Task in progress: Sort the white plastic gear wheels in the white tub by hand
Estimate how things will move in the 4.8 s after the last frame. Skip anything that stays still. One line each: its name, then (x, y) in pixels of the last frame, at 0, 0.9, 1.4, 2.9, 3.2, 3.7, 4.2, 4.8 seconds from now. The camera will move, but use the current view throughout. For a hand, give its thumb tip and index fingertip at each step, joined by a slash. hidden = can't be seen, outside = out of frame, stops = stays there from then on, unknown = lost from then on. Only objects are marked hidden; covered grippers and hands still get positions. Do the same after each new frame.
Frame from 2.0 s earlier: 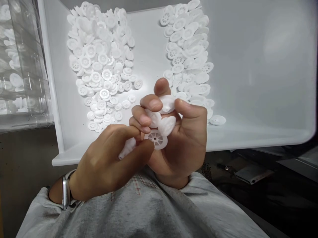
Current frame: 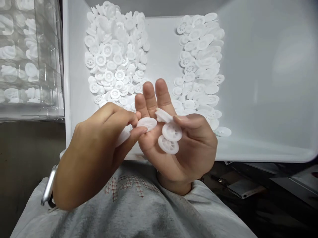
handful of white plastic gear wheels: (164, 130) (166, 131) (170, 131) (167, 127) (166, 128) (165, 129) (168, 131) (172, 124)
small bunch of white plastic gear wheels: (123, 136) (125, 139) (128, 142) (123, 142) (125, 145) (135, 153) (151, 146) (153, 155)
left hand: (146, 129)/(137, 127) (145, 132)/(139, 138) (148, 136)/(144, 143) (141, 137)/(141, 137) (143, 141)/(143, 138) (149, 138)/(152, 138) (155, 126)/(156, 122) (158, 147)/(173, 140)
right hand: (172, 114)/(169, 83) (176, 127)/(188, 79) (183, 137)/(203, 75) (166, 127)/(189, 102) (163, 125)/(182, 100) (160, 118)/(178, 100) (172, 110)/(177, 98) (173, 131)/(189, 96)

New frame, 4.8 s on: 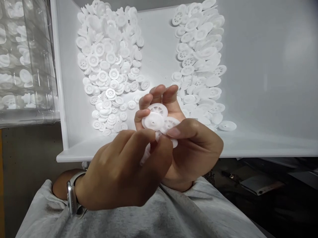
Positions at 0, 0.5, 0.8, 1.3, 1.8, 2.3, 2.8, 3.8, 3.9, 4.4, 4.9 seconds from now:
handful of white plastic gear wheels: (161, 123) (159, 128) (161, 129) (167, 126) (164, 126) (168, 131) (172, 140) (177, 145) (177, 145) (174, 137) (165, 128)
small bunch of white plastic gear wheels: (146, 154) (141, 159) (142, 152) (150, 160) (144, 160) (145, 161) (143, 161) (140, 159) (142, 162) (137, 154) (137, 151)
left hand: (150, 146)/(165, 139) (161, 143)/(154, 139) (160, 134)/(150, 135) (161, 138)/(156, 138) (156, 143)/(156, 138) (146, 139)/(157, 133) (157, 148)/(157, 142) (155, 154)/(166, 152) (154, 154)/(167, 152) (152, 149)/(163, 141) (152, 145)/(160, 139)
right hand: (163, 130)/(175, 93) (159, 127)/(188, 103) (179, 115)/(189, 105) (176, 99)/(176, 94) (182, 102)/(176, 96) (188, 97)/(187, 107) (202, 101)/(188, 121) unknown

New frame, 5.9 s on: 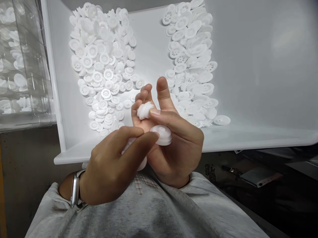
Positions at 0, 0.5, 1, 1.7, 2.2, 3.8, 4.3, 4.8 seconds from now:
handful of white plastic gear wheels: (155, 125) (153, 125) (150, 129) (149, 128) (146, 129) (150, 131) stops
small bunch of white plastic gear wheels: (134, 153) (120, 149) (117, 132) (116, 131) (121, 138) (129, 146) (132, 148) (134, 148)
left hand: (146, 143)/(153, 136) (137, 135)/(144, 125) (139, 122)/(135, 108) (135, 123)/(135, 108) (137, 123)/(136, 105) (136, 125)/(142, 112) stops
right hand: (148, 108)/(163, 81) (145, 106)/(161, 88) (147, 110)/(155, 86) (145, 110)/(160, 85) (138, 119)/(148, 87) (140, 117)/(150, 86) (143, 126)/(167, 86) (145, 121)/(159, 86)

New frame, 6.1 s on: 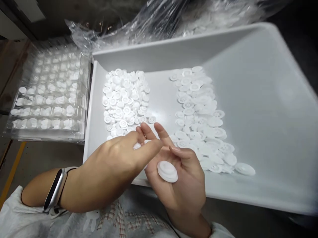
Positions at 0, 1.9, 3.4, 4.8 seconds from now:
handful of white plastic gear wheels: (167, 171) (155, 171) (156, 158) (174, 153)
small bunch of white plastic gear wheels: (138, 146) (128, 154) (127, 153) (129, 162)
left hand: (131, 151)/(156, 147) (132, 126)/(137, 153) (136, 132)/(140, 144) (145, 144)/(148, 162)
right hand: (168, 141)/(156, 125) (130, 166)/(132, 152) (132, 150)/(131, 137) (158, 151)/(158, 137)

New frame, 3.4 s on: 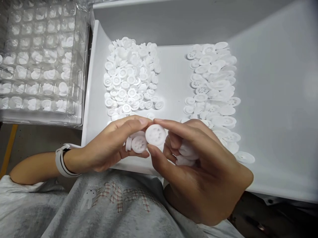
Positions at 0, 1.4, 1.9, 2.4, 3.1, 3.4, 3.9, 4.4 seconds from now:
handful of white plastic gear wheels: (186, 152) (214, 147) (170, 146) (193, 149) (223, 153) (226, 157) (221, 155) (201, 148)
small bunch of white plastic gear wheels: (138, 142) (142, 153) (135, 147) (138, 152) (141, 152) (140, 158) hidden hidden
left hand: (153, 117)/(157, 132) (167, 133)/(165, 154) (160, 129)/(150, 156) (160, 136)/(170, 158) (152, 132)/(162, 152) (153, 149)/(167, 170) (195, 184)/(200, 170) (169, 165)/(190, 147)
right hand: (146, 140)/(151, 123) (182, 142)/(194, 124) (145, 146)/(155, 109) unknown

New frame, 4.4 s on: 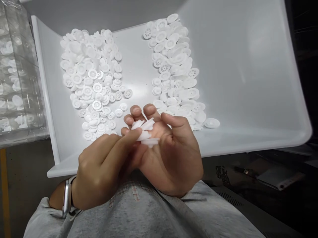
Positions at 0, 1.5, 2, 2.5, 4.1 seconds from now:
handful of white plastic gear wheels: (145, 132) (154, 151) (173, 164) (159, 152) (138, 144)
right hand: (161, 111)/(149, 115) (155, 116)/(150, 119) (168, 126)/(160, 136) (159, 116)/(150, 125) (134, 114)/(125, 127)

